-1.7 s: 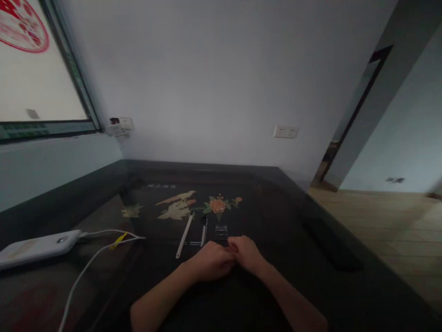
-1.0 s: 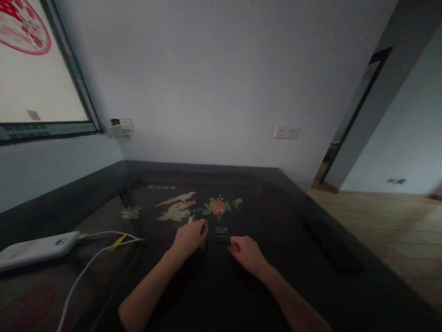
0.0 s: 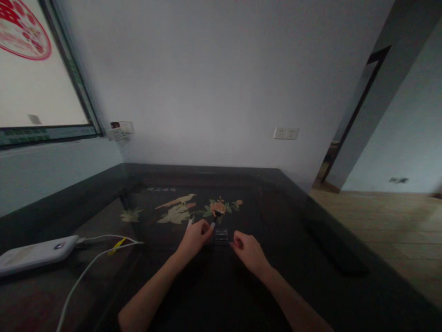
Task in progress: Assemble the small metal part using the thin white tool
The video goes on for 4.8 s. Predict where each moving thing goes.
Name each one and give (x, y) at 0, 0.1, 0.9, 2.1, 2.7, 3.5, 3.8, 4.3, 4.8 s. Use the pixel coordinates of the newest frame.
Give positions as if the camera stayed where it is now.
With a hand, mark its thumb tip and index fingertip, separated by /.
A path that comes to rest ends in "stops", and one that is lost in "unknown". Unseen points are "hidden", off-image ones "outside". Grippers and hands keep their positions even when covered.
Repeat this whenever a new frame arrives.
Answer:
black and silver razor handle: (212, 226) (216, 227) (229, 238) (237, 233) (238, 234) (239, 233) (239, 233) (239, 234) (242, 229)
small metal razor blade cartridge: (217, 213) (223, 210) (231, 217) (222, 221) stops
left hand: (212, 227)/(209, 232) (219, 225)/(217, 230) (232, 236)/(230, 237) (223, 228)/(225, 220) (224, 228)/(224, 221) (225, 229)/(224, 220) (225, 230)/(224, 220) (224, 230)/(223, 219) (225, 231)/(222, 217)
right hand: (233, 245)/(238, 248) (232, 238)/(236, 238) (229, 234)/(228, 232) (232, 235)/(227, 221) (233, 236)/(228, 222) (235, 235)/(227, 224) (235, 235)/(227, 224) (236, 234)/(227, 221) (238, 230)/(234, 216)

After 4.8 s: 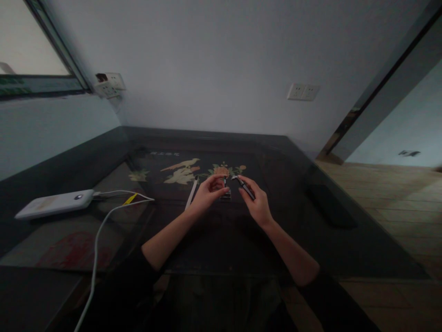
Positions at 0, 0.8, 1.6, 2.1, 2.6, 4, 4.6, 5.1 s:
black and silver razor handle: (246, 188) (231, 197) (221, 192) (237, 198) (236, 197) hidden (240, 202) (240, 202)
small metal razor blade cartridge: (225, 183) (213, 173) (209, 169) (209, 170) (200, 165) (189, 160) (232, 190) (230, 188)
thin white brush: (191, 196) (191, 196) (191, 196) (191, 196) (191, 196) (211, 186) (247, 181) (241, 185)
left hand: (229, 190)/(226, 178) (217, 179)/(213, 168) (213, 175)/(209, 165) (214, 176)/(209, 165) (206, 169)/(201, 159) (195, 164)/(189, 156) (237, 197)/(232, 183) (233, 196)/(229, 183)
right hand: (242, 189)/(238, 176) (229, 192)/(230, 188) (222, 192)/(223, 192) (237, 194)/(237, 193) (235, 187)/(237, 187) (213, 181)/(213, 186) (236, 185)/(236, 188) (232, 189)/(231, 191)

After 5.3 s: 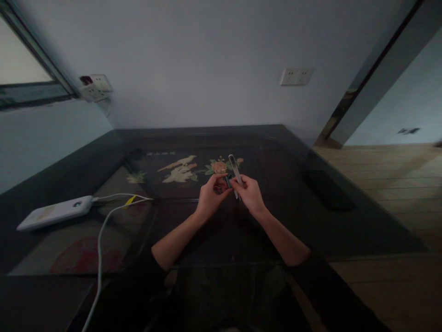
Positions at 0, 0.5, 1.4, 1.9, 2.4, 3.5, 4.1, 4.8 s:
small metal razor blade cartridge: (227, 183) (230, 183) (230, 193) (232, 190) (232, 190) (217, 171) stops
thin white brush: (238, 175) (242, 174) (240, 183) (243, 179) (240, 182) (230, 178) stops
left hand: (231, 189)/(227, 176) (229, 184)/(228, 176) (229, 190)/(229, 195) (233, 191)/(227, 189) (235, 198)/(230, 191) (221, 181)/(216, 164) (220, 179)/(213, 165) (218, 177)/(217, 166)
right hand: (230, 181)/(231, 185) (233, 179)/(233, 182) (231, 192)/(231, 194) (232, 185)/(234, 187) (231, 190)/(234, 194) (230, 182)/(224, 180) stops

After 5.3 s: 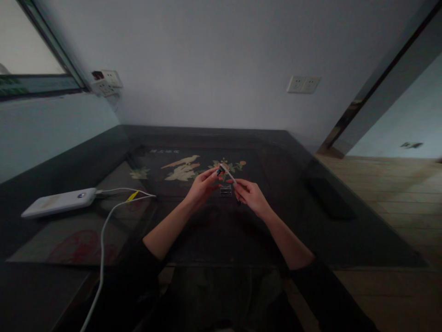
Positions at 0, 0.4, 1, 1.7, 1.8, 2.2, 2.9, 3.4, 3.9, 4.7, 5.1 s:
right hand: (233, 184)/(226, 183) (231, 187)/(225, 182) (231, 186)/(227, 181) (229, 190)/(224, 186) (229, 191)/(223, 187) (232, 187)/(228, 182) (230, 189)/(226, 185) (228, 192)/(223, 186) (231, 188)/(227, 183) stops

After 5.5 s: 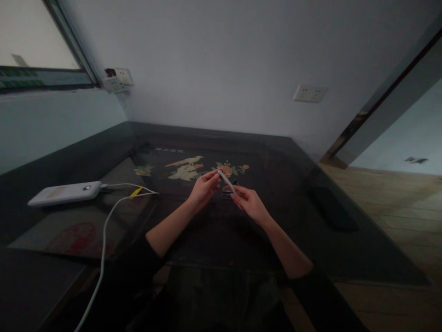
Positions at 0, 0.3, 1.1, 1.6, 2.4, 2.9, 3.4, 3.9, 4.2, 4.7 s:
right hand: (230, 194)/(224, 188) (233, 192)/(229, 185) (230, 193)/(226, 188) (233, 191)/(231, 180) (234, 191)/(231, 177) (232, 195)/(227, 181) (233, 193)/(230, 179) (232, 194)/(228, 180) (233, 193)/(230, 179) (230, 197)/(226, 181)

